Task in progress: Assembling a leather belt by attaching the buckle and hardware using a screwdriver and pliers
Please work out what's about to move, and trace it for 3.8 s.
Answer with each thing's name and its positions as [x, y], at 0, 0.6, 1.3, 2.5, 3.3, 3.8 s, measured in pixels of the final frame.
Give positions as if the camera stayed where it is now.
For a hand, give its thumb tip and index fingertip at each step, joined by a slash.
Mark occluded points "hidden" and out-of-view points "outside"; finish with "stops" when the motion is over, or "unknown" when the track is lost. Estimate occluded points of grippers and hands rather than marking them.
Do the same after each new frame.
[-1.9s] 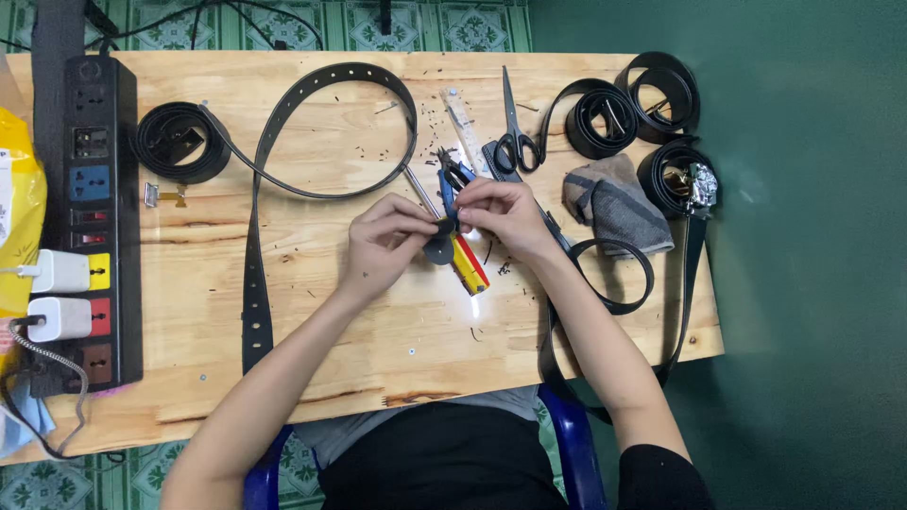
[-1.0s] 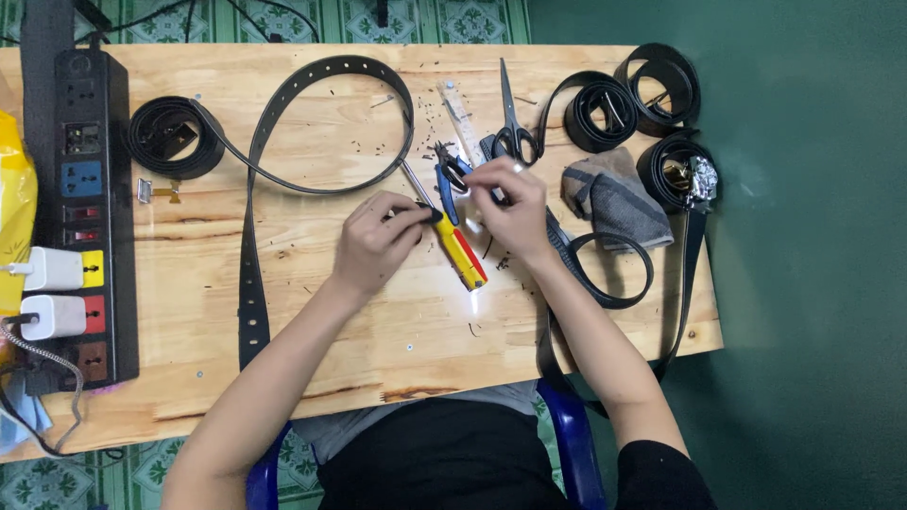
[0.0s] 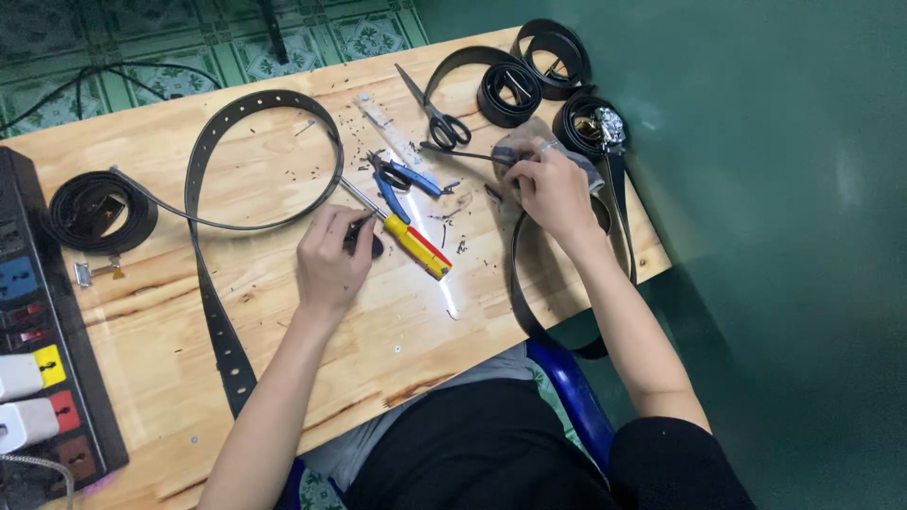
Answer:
metal buckle with black leather tab: [363, 241] [362, 226] stops
black belt with foil-wrapped buckle: [595, 213] [559, 236] [604, 239] [589, 242] [589, 247] [546, 214]
left hand: [371, 219]/[367, 218] [353, 210]/[353, 211] [355, 210]/[354, 211] [347, 210]/[353, 202] [354, 212]/[355, 206] [355, 212]/[357, 208]
right hand: [522, 171]/[510, 184] [527, 179]/[518, 164] [522, 219]/[527, 216] [511, 223]/[518, 219] [502, 231]/[510, 226] [534, 218]/[531, 218]

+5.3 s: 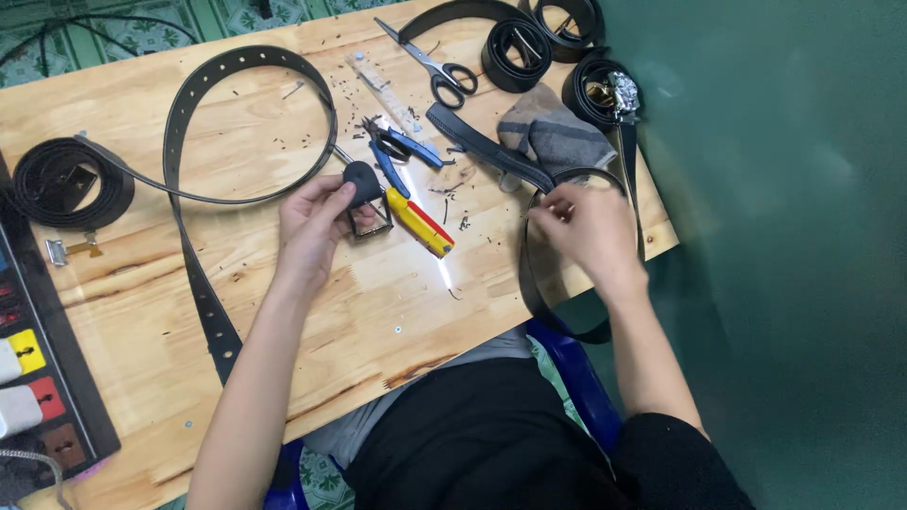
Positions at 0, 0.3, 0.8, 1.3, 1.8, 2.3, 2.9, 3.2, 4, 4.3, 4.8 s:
metal buckle with black leather tab: [366, 200] [365, 201] [367, 201] [368, 199] [369, 201] [369, 201] [369, 203] [370, 203] [343, 178] [342, 176] [360, 184]
black belt with foil-wrapped buckle: [550, 187] [534, 200] stops
left hand: [352, 187]/[354, 180] [351, 187]/[355, 182] [352, 188]/[356, 183] [354, 186]/[356, 180] [357, 187]/[359, 180] [357, 190]/[356, 185] [365, 188]/[362, 186] [362, 189]/[359, 182] [349, 192]/[362, 192] [347, 189]/[361, 192] [352, 185]/[328, 176]
right hand: [537, 217]/[543, 211] [534, 231]/[529, 210] [528, 223]/[525, 220] [533, 227]/[524, 217] [518, 230]/[522, 226] [477, 222]/[482, 216] [384, 165]/[383, 155] [386, 160]/[389, 149] [386, 151]/[392, 145] [387, 151]/[391, 144] [382, 162]/[386, 150]

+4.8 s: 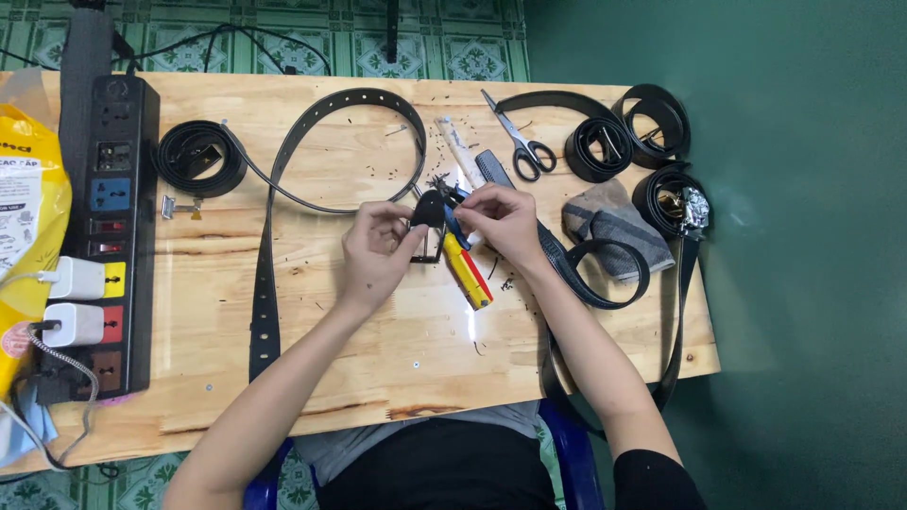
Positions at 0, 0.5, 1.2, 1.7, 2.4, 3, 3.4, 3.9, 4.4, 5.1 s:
metal buckle with black leather tab: [428, 227] [426, 236] [433, 235] [434, 239] [424, 236] [427, 234] [426, 232] [434, 222] [457, 234] [474, 212]
left hand: [421, 226]/[403, 212] [420, 223]/[426, 209] [426, 229]/[430, 215] [432, 232]/[438, 220] [429, 233]/[437, 221] [432, 235]/[439, 221] [432, 234]/[437, 220] [434, 238]/[430, 216] [449, 251]/[445, 216] [308, 185]/[244, 157]
right hand: [453, 213]/[459, 204] [448, 220]/[454, 211] [448, 223]/[450, 217] [443, 228]/[445, 223] [445, 229]/[446, 220] [444, 227]/[448, 211] [444, 226]/[442, 205] [454, 217]/[455, 212] [460, 212]/[457, 202] [474, 194]/[478, 182]

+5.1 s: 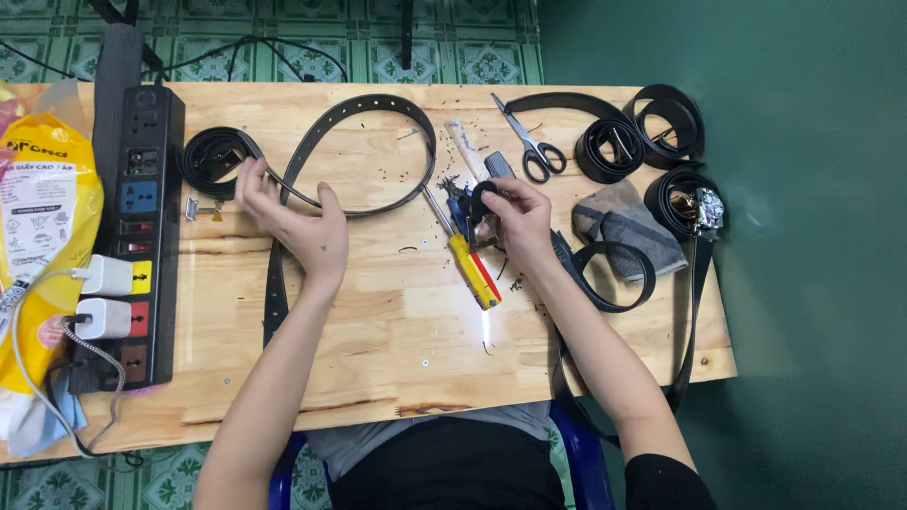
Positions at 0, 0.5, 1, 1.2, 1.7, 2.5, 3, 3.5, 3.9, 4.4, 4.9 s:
metal buckle with black leather tab: [482, 213] [477, 217] [474, 222] [471, 226] [456, 234] [444, 240] [446, 237] [439, 239] [444, 246] [446, 233] [443, 242]
left hand: [321, 187]/[260, 161] [356, 192]/[336, 164] [338, 190]/[303, 154] [406, 211]/[410, 202] [451, 241]/[435, 212] [446, 234]/[443, 215] [443, 234]/[440, 221] [451, 237]/[451, 231] [456, 242]/[458, 237] [448, 239]/[440, 217] [441, 232]/[432, 217]
right hand: [482, 195]/[486, 183] [475, 205]/[481, 193] [476, 210]/[475, 196] [471, 216]/[471, 194] [456, 224]/[468, 210] [452, 223]/[453, 220] [455, 221]/[457, 221] [455, 224]/[455, 218] [463, 232]/[464, 223] [474, 233]/[476, 232] [461, 218]/[454, 207]

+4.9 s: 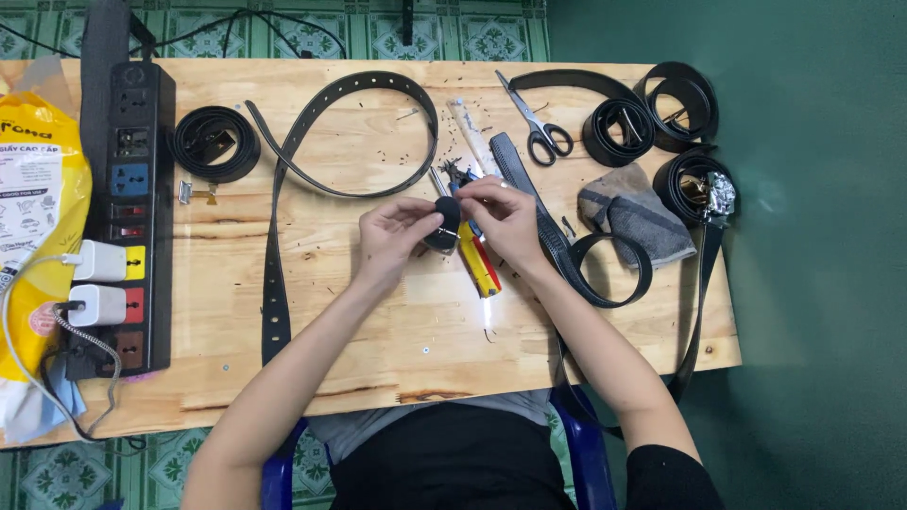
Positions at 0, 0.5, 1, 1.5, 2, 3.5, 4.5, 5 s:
metal buckle with black leather tab: [444, 227] [441, 232] [438, 242] [436, 246] [435, 248] [442, 246] [473, 211] [477, 211]
left hand: [441, 216]/[432, 200] [449, 219]/[439, 202] [448, 227]/[443, 210] [445, 225]/[441, 210] [445, 228]/[442, 215] [443, 221]/[442, 207] [288, 169]/[303, 151] [333, 156]/[348, 158]
right hand: [462, 202]/[455, 190] [450, 219]/[445, 209] [452, 221]/[445, 208] [451, 221]/[441, 204] [452, 225]/[442, 203] [450, 227]/[445, 193] [469, 198]/[472, 169] [473, 196]/[476, 175]

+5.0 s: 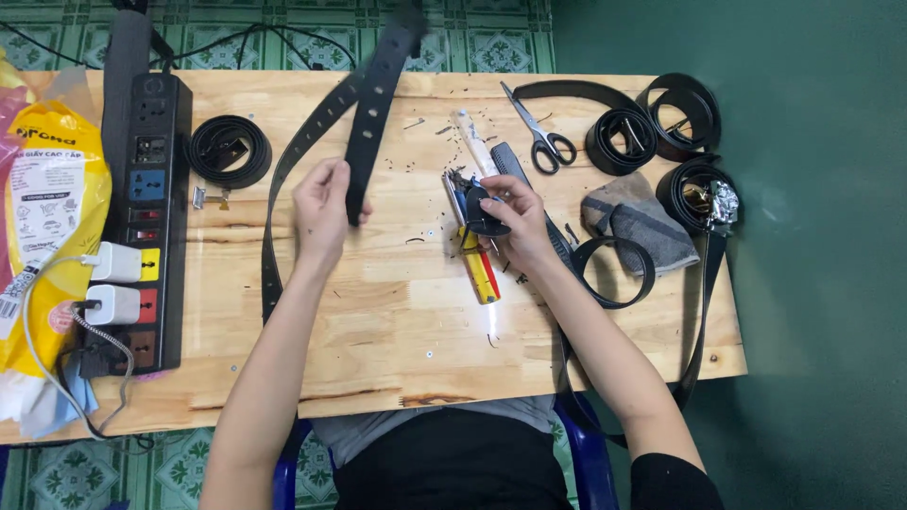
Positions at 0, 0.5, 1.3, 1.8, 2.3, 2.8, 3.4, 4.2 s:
metal buckle with black leather tab: [482, 217] [458, 241] [431, 257] [438, 257] [441, 257] [441, 261] [443, 245] [441, 240]
black perforated belt strap: [354, 85] [363, 83] [352, 66] [350, 69] [350, 70] [347, 70] [354, 68] [354, 67]
left hand: [342, 163]/[356, 165] [413, 216]/[412, 188] [426, 208]/[415, 196] [428, 208]/[418, 199] [431, 211]/[420, 203] [435, 211]/[422, 204] [446, 225]/[440, 208] [441, 220]/[438, 208]
right hand: [478, 203]/[481, 182] [449, 234]/[451, 208] [445, 248]/[438, 222] [446, 243]/[443, 217] [442, 246]/[442, 200] [448, 246]/[447, 209] [455, 231]/[463, 198] [445, 232]/[452, 226]

